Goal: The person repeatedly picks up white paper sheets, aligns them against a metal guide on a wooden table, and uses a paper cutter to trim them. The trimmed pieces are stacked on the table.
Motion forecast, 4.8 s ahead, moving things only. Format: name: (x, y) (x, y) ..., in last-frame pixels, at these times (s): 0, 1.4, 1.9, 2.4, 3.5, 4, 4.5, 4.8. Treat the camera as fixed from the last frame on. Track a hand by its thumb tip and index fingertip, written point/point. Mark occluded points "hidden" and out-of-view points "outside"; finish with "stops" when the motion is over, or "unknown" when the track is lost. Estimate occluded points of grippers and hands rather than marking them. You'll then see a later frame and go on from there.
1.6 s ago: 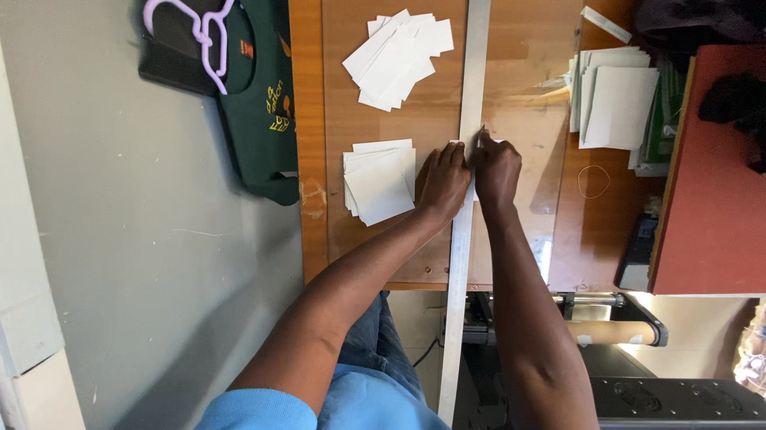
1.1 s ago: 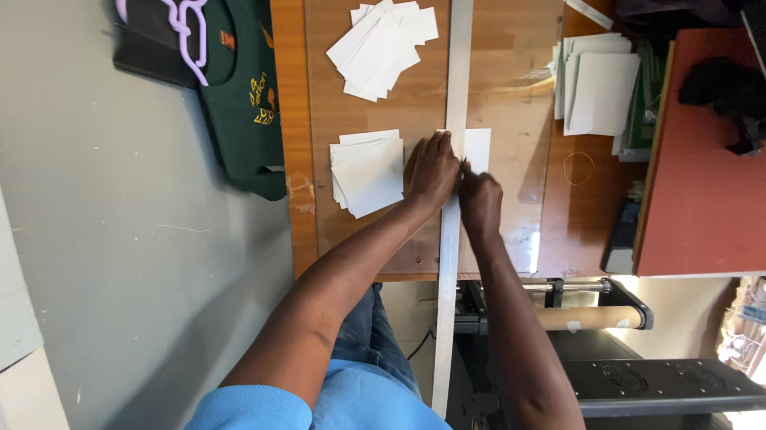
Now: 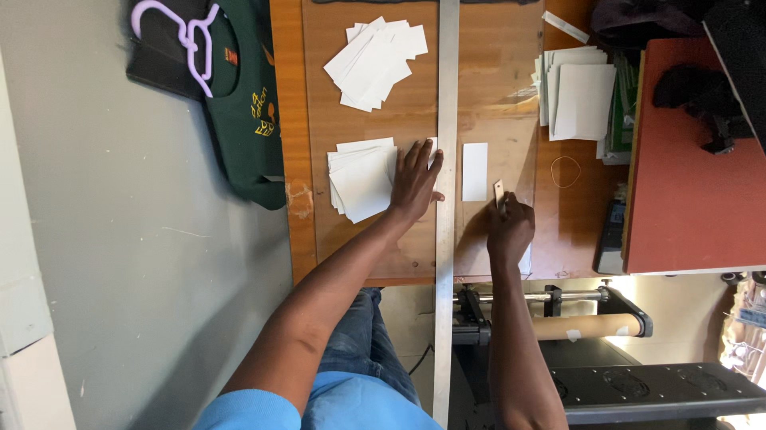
white paper piece: (433, 148) (439, 149) (489, 155) (492, 155) hidden hidden hidden hidden
white paper sheet: (365, 185) (365, 185) (365, 185) (365, 185) (372, 185) (373, 189) (380, 180) (423, 165)
left hand: (441, 199)/(440, 153) (455, 164)/(428, 113) (478, 165)/(472, 144) (478, 167)/(481, 146) (365, 185)/(354, 157) (365, 201)/(351, 170) (370, 161)/(372, 153) (423, 142)/(427, 137)
right hand: (491, 203)/(509, 192) (441, 226)/(465, 195) (442, 225)/(461, 196) (443, 227)/(462, 198) (440, 225)/(472, 191) stops

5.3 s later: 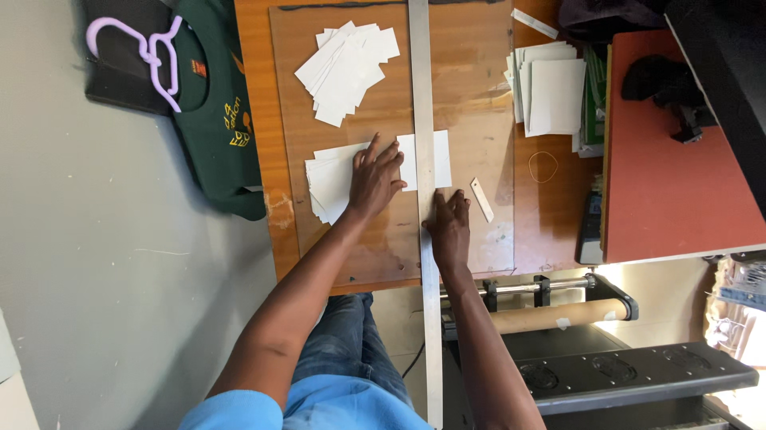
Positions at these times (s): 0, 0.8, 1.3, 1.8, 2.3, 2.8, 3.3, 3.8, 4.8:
left hand: (404, 184)/(402, 156) (408, 185)/(411, 156) (409, 185)/(412, 155) (413, 189)/(413, 152) (414, 189)/(416, 151) (412, 187)/(417, 151) (422, 195)/(417, 155) (416, 196)/(414, 151) (431, 191)/(418, 145)

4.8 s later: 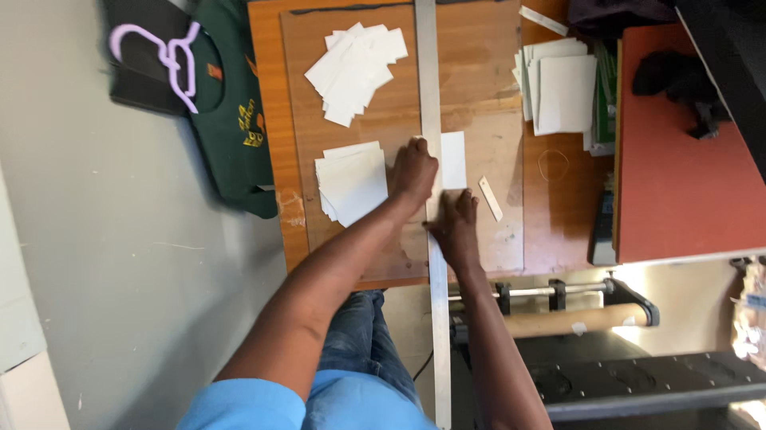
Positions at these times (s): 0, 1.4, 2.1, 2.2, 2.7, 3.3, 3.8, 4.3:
small cutter blade: (491, 198) (450, 149) (440, 151) (441, 158) (444, 206) (482, 204) stops
white paper sheet: (442, 161) (441, 162) (437, 163) (438, 164) (417, 144) (419, 161) (413, 170) (414, 186)
left hand: (440, 192)/(427, 147) (430, 183)/(427, 164) (427, 180)/(428, 164) (427, 177)/(429, 161) (426, 186)/(425, 159) (428, 206)/(422, 154) (412, 177)/(409, 142) (376, 122)/(376, 117)
right hand: (426, 227)/(445, 194) (449, 160)/(456, 136) (443, 156)/(435, 141) (442, 161)/(436, 154) (445, 222)/(444, 203) (466, 207)/(483, 193) (431, 226)/(451, 194) (429, 227)/(449, 194)

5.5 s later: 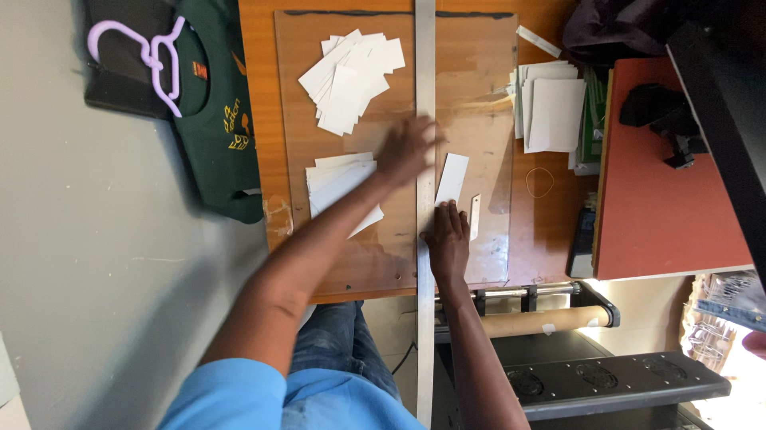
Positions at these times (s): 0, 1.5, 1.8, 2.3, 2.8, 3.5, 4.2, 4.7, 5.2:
white paper sheet: (340, 193) (348, 208) (342, 211) (341, 203) (407, 177) (441, 175) stops
left hand: (431, 159)/(440, 136) (337, 222)/(322, 203) (335, 215)/(320, 196) (318, 190)/(321, 184) (398, 156)/(406, 145) (415, 191)/(417, 159) (415, 190)/(421, 153) (423, 198)/(417, 158) (423, 171)/(415, 157)
right hand: (423, 237)/(441, 207) (422, 237)/(443, 203) (421, 236)/(443, 203) (421, 235)/(443, 202) (423, 234)/(446, 200) (425, 234)/(430, 205) (424, 234)/(428, 206) (425, 235)/(431, 207) (481, 218)/(483, 220)

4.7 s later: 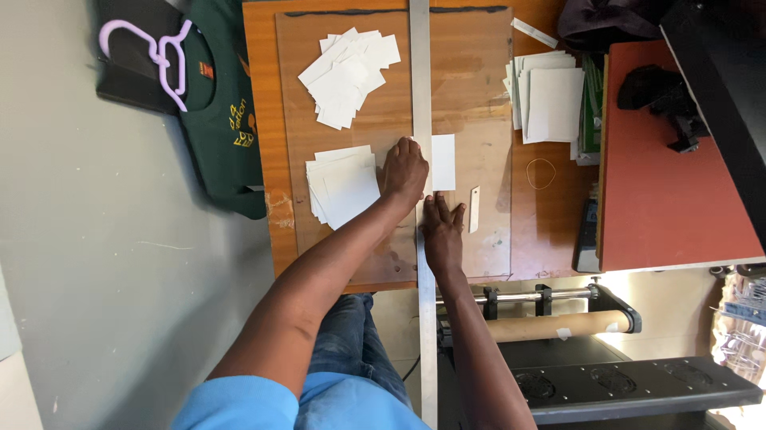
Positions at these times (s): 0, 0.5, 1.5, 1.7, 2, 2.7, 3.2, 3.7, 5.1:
small cutter blade: (474, 209) (475, 202) (430, 129) (427, 139) (427, 181) (463, 204) (458, 219) stops
white paper sheet: (432, 162) (433, 163) (430, 163) (428, 163) (431, 163) (409, 161) (407, 166) (404, 159) (391, 137)
white paper strip: hidden hidden hidden hidden (447, 165) (447, 165) (450, 168) (449, 166) (399, 127)
left hand: (422, 192)/(415, 152) (421, 164)/(412, 151) (420, 158)/(416, 151) (419, 161)/(415, 154) (419, 161)/(414, 150) (416, 198)/(413, 149) (412, 177)/(400, 132) (400, 163)/(399, 139) (389, 138)/(387, 131)
right hand: (424, 228)/(429, 200) (480, 210)/(482, 212) (436, 145)/(434, 127) (431, 142)/(429, 135) (430, 190)/(429, 184) (467, 212)/(477, 201) (443, 179)/(466, 146) (441, 177)/(451, 154) (397, 146)/(412, 119)

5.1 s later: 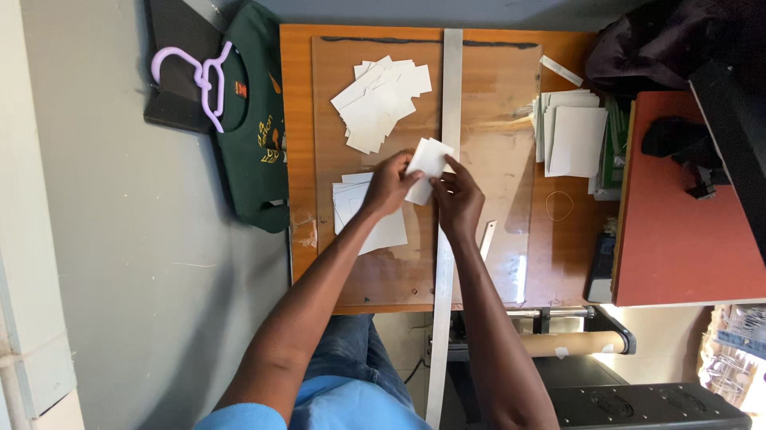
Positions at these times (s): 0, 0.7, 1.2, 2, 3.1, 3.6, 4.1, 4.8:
white paper sheet: (379, 227) (379, 227) (398, 218) (462, 201) (471, 206) stops
left hand: (424, 172)/(422, 164) (365, 195)/(361, 179) (366, 228)/(361, 201) (430, 234)/(433, 203) (444, 235)/(446, 189) (443, 234)/(446, 189) (443, 234)/(447, 190) (427, 208)/(440, 191)
right hand: (432, 181)/(449, 156) (394, 236)/(410, 225) (418, 223)/(420, 224) (471, 211)/(482, 208) (469, 215)/(475, 218) stops

